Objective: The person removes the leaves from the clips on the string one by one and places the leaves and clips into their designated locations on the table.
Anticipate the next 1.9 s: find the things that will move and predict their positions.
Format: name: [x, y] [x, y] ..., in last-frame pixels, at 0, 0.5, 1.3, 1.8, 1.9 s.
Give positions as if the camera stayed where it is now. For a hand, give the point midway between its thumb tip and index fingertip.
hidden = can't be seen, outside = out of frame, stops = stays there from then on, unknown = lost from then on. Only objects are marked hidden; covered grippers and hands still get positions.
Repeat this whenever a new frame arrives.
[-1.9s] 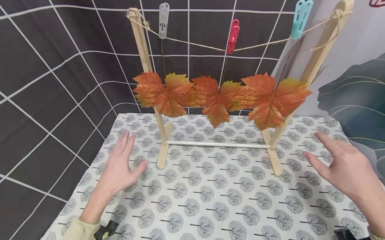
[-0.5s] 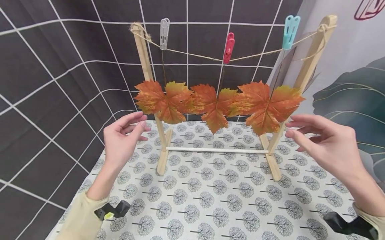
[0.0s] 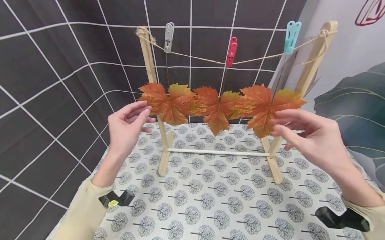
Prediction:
left hand: [150, 106] [155, 94] [157, 86] [161, 80] unknown
right hand: [280, 124] [256, 117] [229, 94] [211, 76] unknown

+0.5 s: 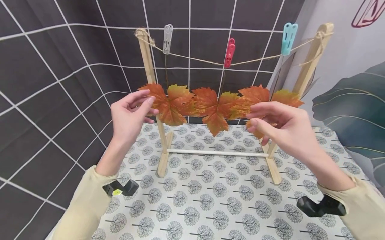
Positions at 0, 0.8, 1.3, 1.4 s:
left hand: [154, 95] [156, 87] [160, 81] unknown
right hand: [254, 118] [227, 94] [209, 77] unknown

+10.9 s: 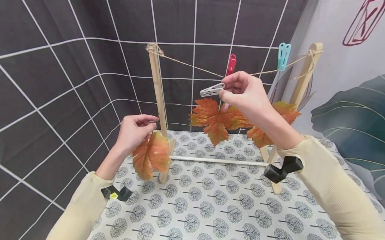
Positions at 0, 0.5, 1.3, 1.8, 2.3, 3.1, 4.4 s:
orange maple leaf: [150, 154] [148, 162] [145, 171] [145, 180] [142, 187] [143, 194] [146, 202]
translucent white clothes clip: [212, 90] [221, 101] [237, 124] [245, 133] [252, 138] [256, 151] [260, 170]
left hand: [157, 123] [157, 131] [159, 141] [161, 150] [161, 158] [164, 166] [167, 178]
right hand: [224, 89] [233, 100] [249, 126] [256, 136] [263, 141] [265, 154] [270, 173]

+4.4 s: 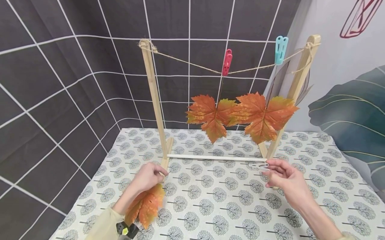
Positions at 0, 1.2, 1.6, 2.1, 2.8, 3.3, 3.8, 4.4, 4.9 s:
translucent white clothes clip: [259, 167] [261, 185] [260, 189] [260, 195] [259, 198] [258, 199] stops
left hand: [166, 178] [169, 182] [171, 185] [172, 187] [173, 190] [173, 191] [172, 191] [172, 190] [171, 183]
right hand: [269, 170] [268, 187] [269, 191] [268, 197] [267, 201] [267, 204] [266, 205] [265, 206] [266, 202]

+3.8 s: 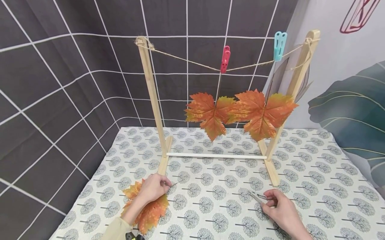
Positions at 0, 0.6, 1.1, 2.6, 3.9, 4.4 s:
left hand: [172, 190] [171, 189] [171, 182] [187, 154] [202, 118] [206, 106]
right hand: [266, 203] [265, 203] [265, 200] [250, 165] [241, 126] [242, 110]

